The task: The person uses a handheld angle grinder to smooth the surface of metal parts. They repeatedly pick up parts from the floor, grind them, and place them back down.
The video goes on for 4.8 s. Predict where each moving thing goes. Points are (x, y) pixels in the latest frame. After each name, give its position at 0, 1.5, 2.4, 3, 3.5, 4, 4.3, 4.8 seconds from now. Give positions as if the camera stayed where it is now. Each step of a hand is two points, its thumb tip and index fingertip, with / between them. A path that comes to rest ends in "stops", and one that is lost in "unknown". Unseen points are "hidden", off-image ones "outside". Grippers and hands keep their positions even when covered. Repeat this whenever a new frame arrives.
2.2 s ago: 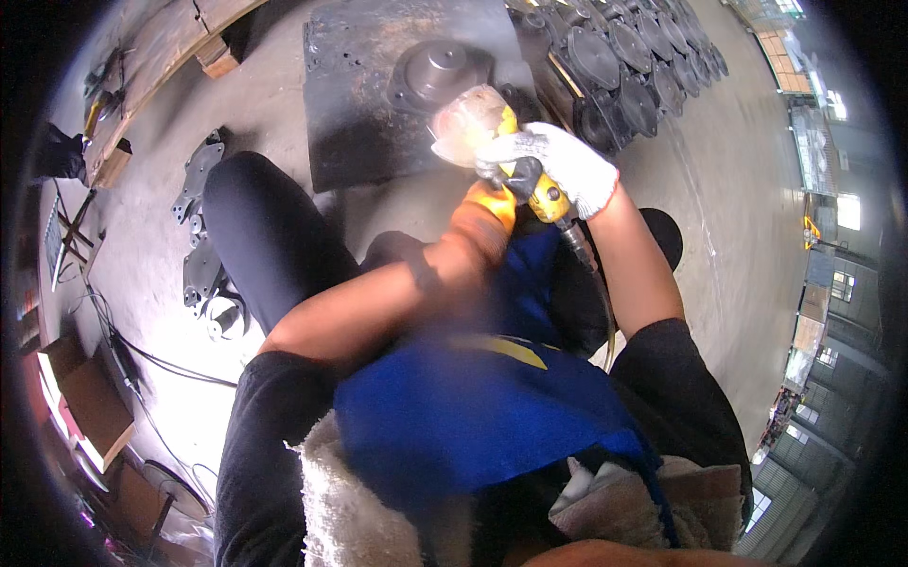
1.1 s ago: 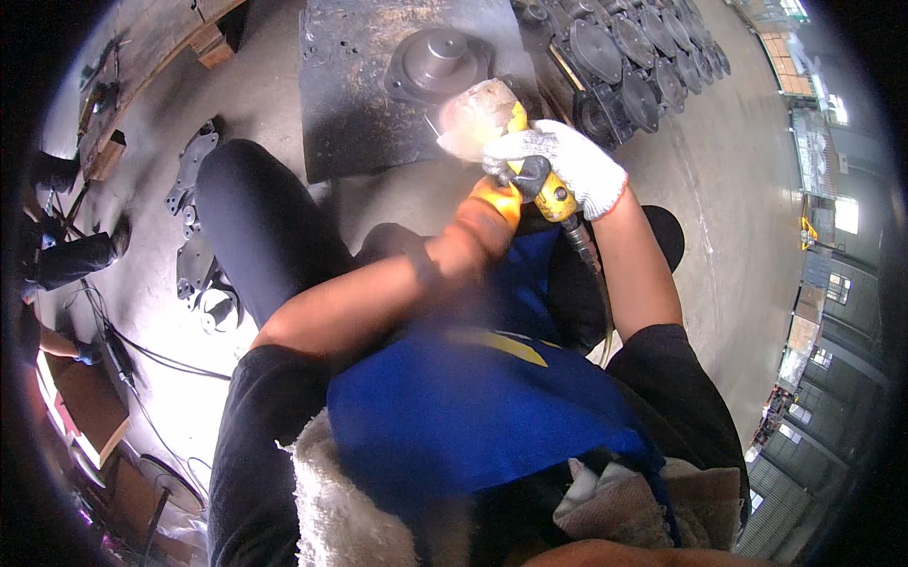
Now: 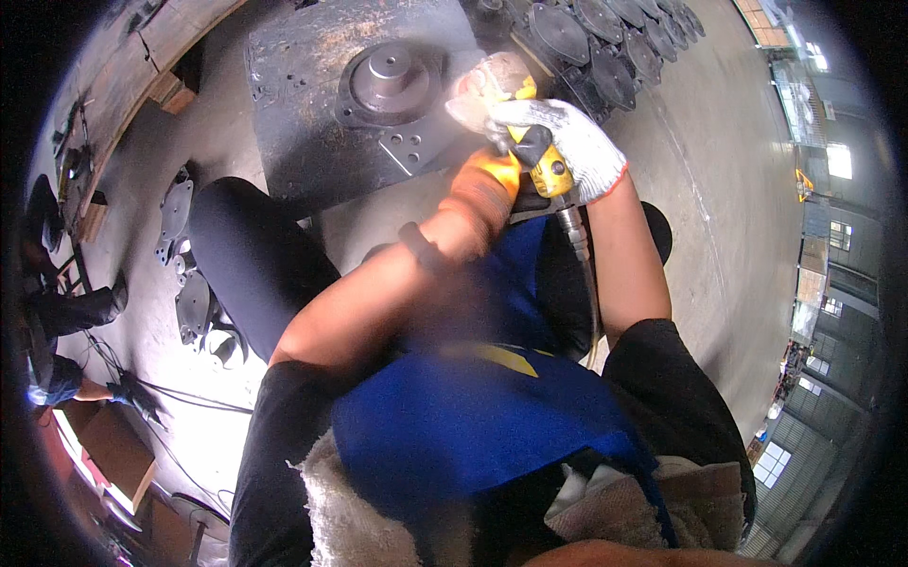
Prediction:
yellow angle grinder: (519, 125) (505, 141) (493, 103) (495, 95) (486, 92) (480, 94) (493, 91) (493, 91)
left hand: (517, 177)/(519, 176) (507, 191)/(515, 177) (518, 137)/(515, 141) (523, 114)/(515, 140) (521, 108)/(514, 133) (515, 116)/(512, 135) (535, 130)/(514, 140) (520, 111)/(512, 143)
right hand: (520, 117)/(501, 122) (502, 160)/(479, 146) (477, 104)/(471, 110) (486, 82)/(464, 93) (462, 76)/(456, 83) (464, 76)/(450, 88) (478, 76)/(458, 87) (477, 75)/(462, 80)

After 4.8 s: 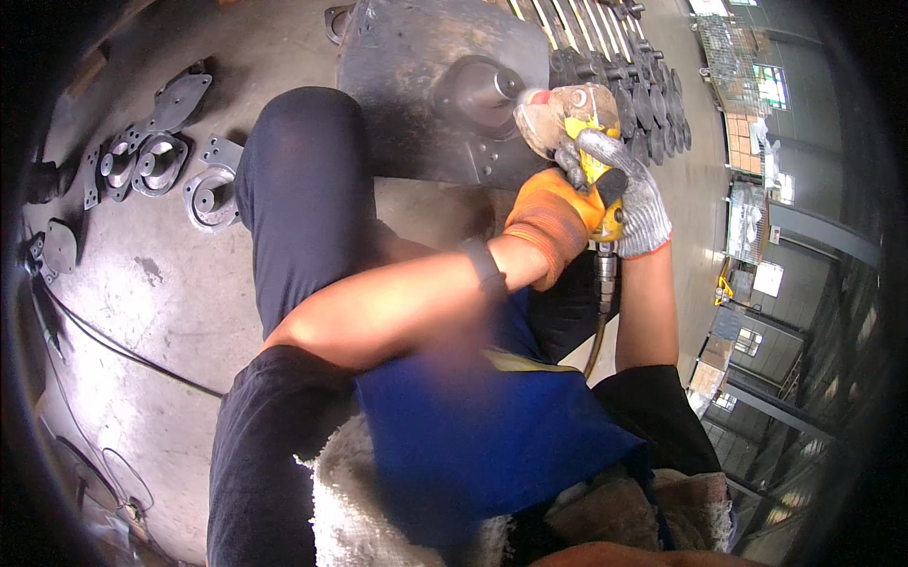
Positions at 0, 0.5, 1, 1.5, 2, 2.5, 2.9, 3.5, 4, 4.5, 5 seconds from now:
yellow angle grinder: (587, 156) (568, 153) (561, 150) (573, 160) (570, 152) (628, 222) (617, 226) (579, 225) (549, 200) (559, 201) (586, 229)
left hand: (602, 180)/(570, 195) (593, 196)/(557, 197) (584, 182)/(559, 185) (607, 216)/(567, 206) (602, 191)/(568, 187) (500, 148)/(471, 128) (455, 204)/(469, 185) (557, 273)/(583, 253) (504, 251)/(499, 242) (503, 264)/(510, 252) (548, 284)/(557, 270)
right hand: (590, 142)/(570, 136) (567, 133)/(542, 132) (562, 132)/(537, 129) (565, 140)/(548, 138) (567, 130)/(552, 126) (634, 206)/(611, 196) (620, 206)/(601, 206) (583, 225)/(569, 211) (551, 189)/(541, 187) (562, 194)/(555, 185) (589, 218)/(579, 226)

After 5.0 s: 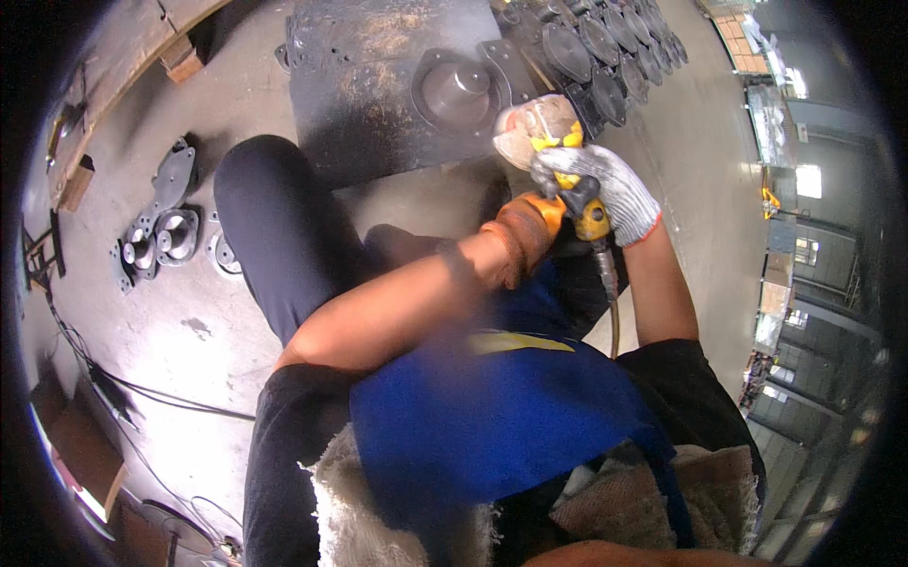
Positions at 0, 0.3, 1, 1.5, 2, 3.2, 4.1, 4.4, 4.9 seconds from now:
yellow angle grinder: (563, 167) (575, 162) (548, 138) (546, 139) (551, 139) (630, 144) (617, 143) (568, 148) (481, 163)
metal flange part with bracket: (463, 91) (463, 91) (463, 91) (463, 91) (463, 91) (463, 91) (373, 76) (375, 96) (375, 96)
left hand: (550, 234)/(556, 217) (577, 227)/(590, 202) (548, 208)/(552, 177) (540, 200)/(543, 186) (544, 202)/(553, 178) (498, 169)/(484, 147) (403, 75)/(366, 70) (377, 153)/(369, 148) (467, 214)/(477, 188)
right hand: (552, 155)/(548, 166) (560, 151)/(552, 161) (531, 121)/(518, 128) (533, 125)/(523, 132) (541, 130)/(527, 133) (641, 127)/(609, 125) (623, 125)/(599, 124) (561, 132)/(544, 132) (480, 167)/(458, 167)

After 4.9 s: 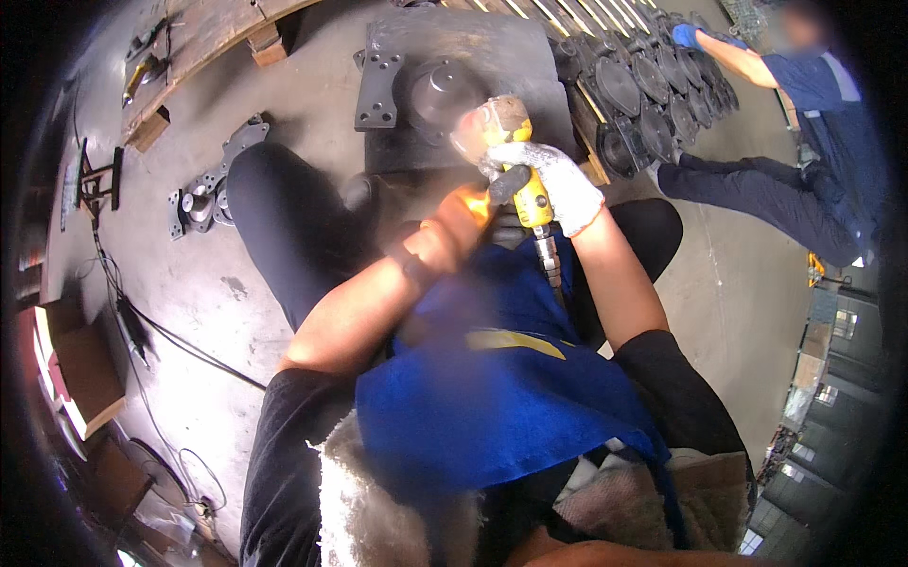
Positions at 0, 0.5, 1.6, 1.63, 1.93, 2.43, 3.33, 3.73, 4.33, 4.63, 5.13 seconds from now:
yellow angle grinder: (516, 160) (528, 136) (595, 143) (597, 146) (617, 158) (575, 147) (574, 142) (577, 135) (586, 128) (582, 127) (598, 135)
metal flange part with bracket: (433, 95) (433, 95) (433, 95) (433, 95) (433, 95) (422, 98) (232, 165) (245, 279) (293, 310) (286, 315) (286, 315)
left hand: (502, 209)/(514, 187) (518, 185)/(515, 178) (432, 214)/(430, 196) (417, 213)/(415, 194) (307, 135)/(306, 131) (357, 112)/(352, 110) (218, 146)/(204, 141) (231, 281)/(225, 289) (307, 331)/(313, 337) (323, 347)/(336, 351) (363, 338)/(373, 349)
right hand: (513, 158)/(494, 159) (528, 128)/(509, 132) (592, 132)/(571, 128) (595, 132)/(574, 128) (615, 141)/(600, 141) (563, 129)/(553, 133) (565, 130)/(553, 130) (571, 123)/(562, 126) (572, 115)/(570, 116) (566, 116)/(567, 118) (589, 121)/(583, 125)

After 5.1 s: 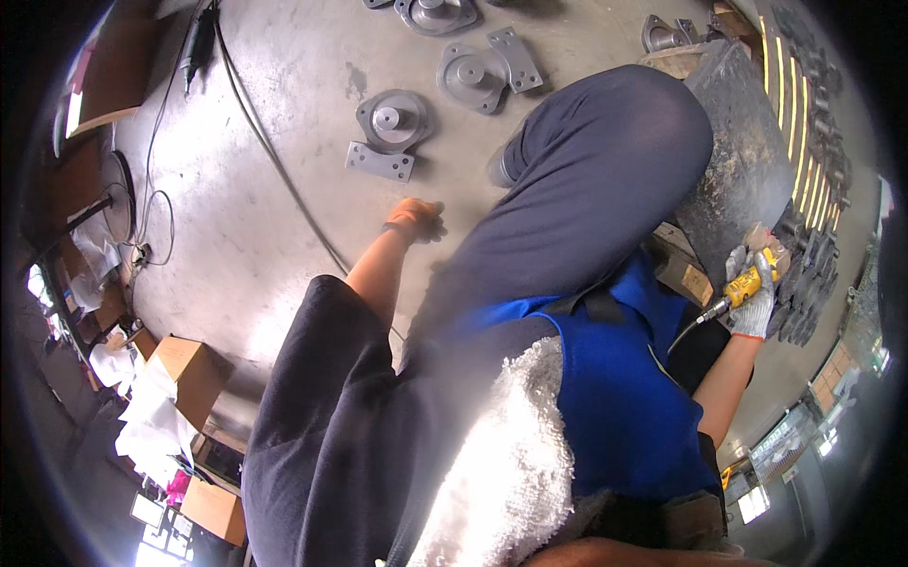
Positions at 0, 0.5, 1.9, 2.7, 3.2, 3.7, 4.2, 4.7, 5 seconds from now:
yellow angle grinder: (755, 269) (752, 268) (731, 288) (744, 275) (741, 267) (764, 271) (757, 276) (760, 287) (761, 279)
metal flange part with bracket: (664, 34) (664, 34) (681, 45) (617, 14) outside (728, 111) (705, 84) (681, 61) (706, 82)
left hand: (441, 206)/(441, 223) (445, 173)/(445, 195) (672, 56)/(670, 53) (629, 35)/(622, 23) outside (723, 99)/(735, 93) (714, 106)/(736, 98) (701, 124)/(710, 106) (679, 144)/(713, 138)
right hand: (762, 258)/(753, 250) (757, 260)/(746, 255) (737, 291)/(722, 269) (740, 269)/(731, 263) (730, 257)/(728, 250) (759, 256)/(755, 241) (762, 267)/(759, 246) stops

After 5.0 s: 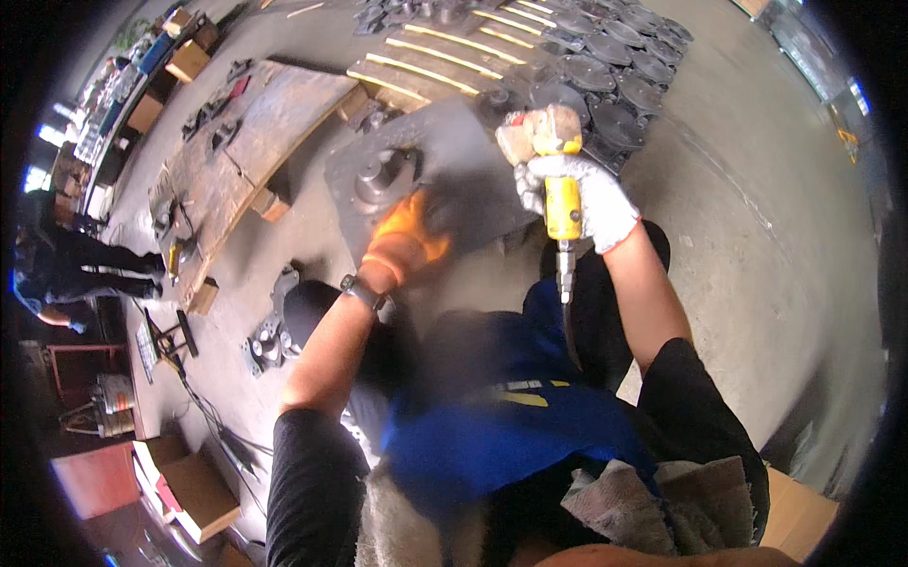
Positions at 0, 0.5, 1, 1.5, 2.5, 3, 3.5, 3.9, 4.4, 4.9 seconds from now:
yellow angle grinder: (558, 170) (506, 186) (464, 198) (446, 217) (429, 220) (438, 234) (463, 222) (477, 199) (453, 227) (465, 218)
left hand: (435, 232)/(435, 191) (500, 204)/(518, 199) (481, 213)/(482, 194) (484, 250)/(482, 226) (455, 222)/(459, 219) (475, 233)/(483, 225) (492, 229)/(489, 206) (483, 208)/(487, 194) (477, 233)/(484, 223) (481, 220)/(487, 212)
right hand: (540, 164)/(525, 163) (505, 180)/(490, 192) (476, 191)/(465, 198) (435, 215)/(431, 227) (429, 219)/(422, 232) (430, 236)/(421, 253) (452, 235)/(454, 236) (485, 195)/(481, 200) (460, 211)/(454, 217) (471, 220)/(471, 221)

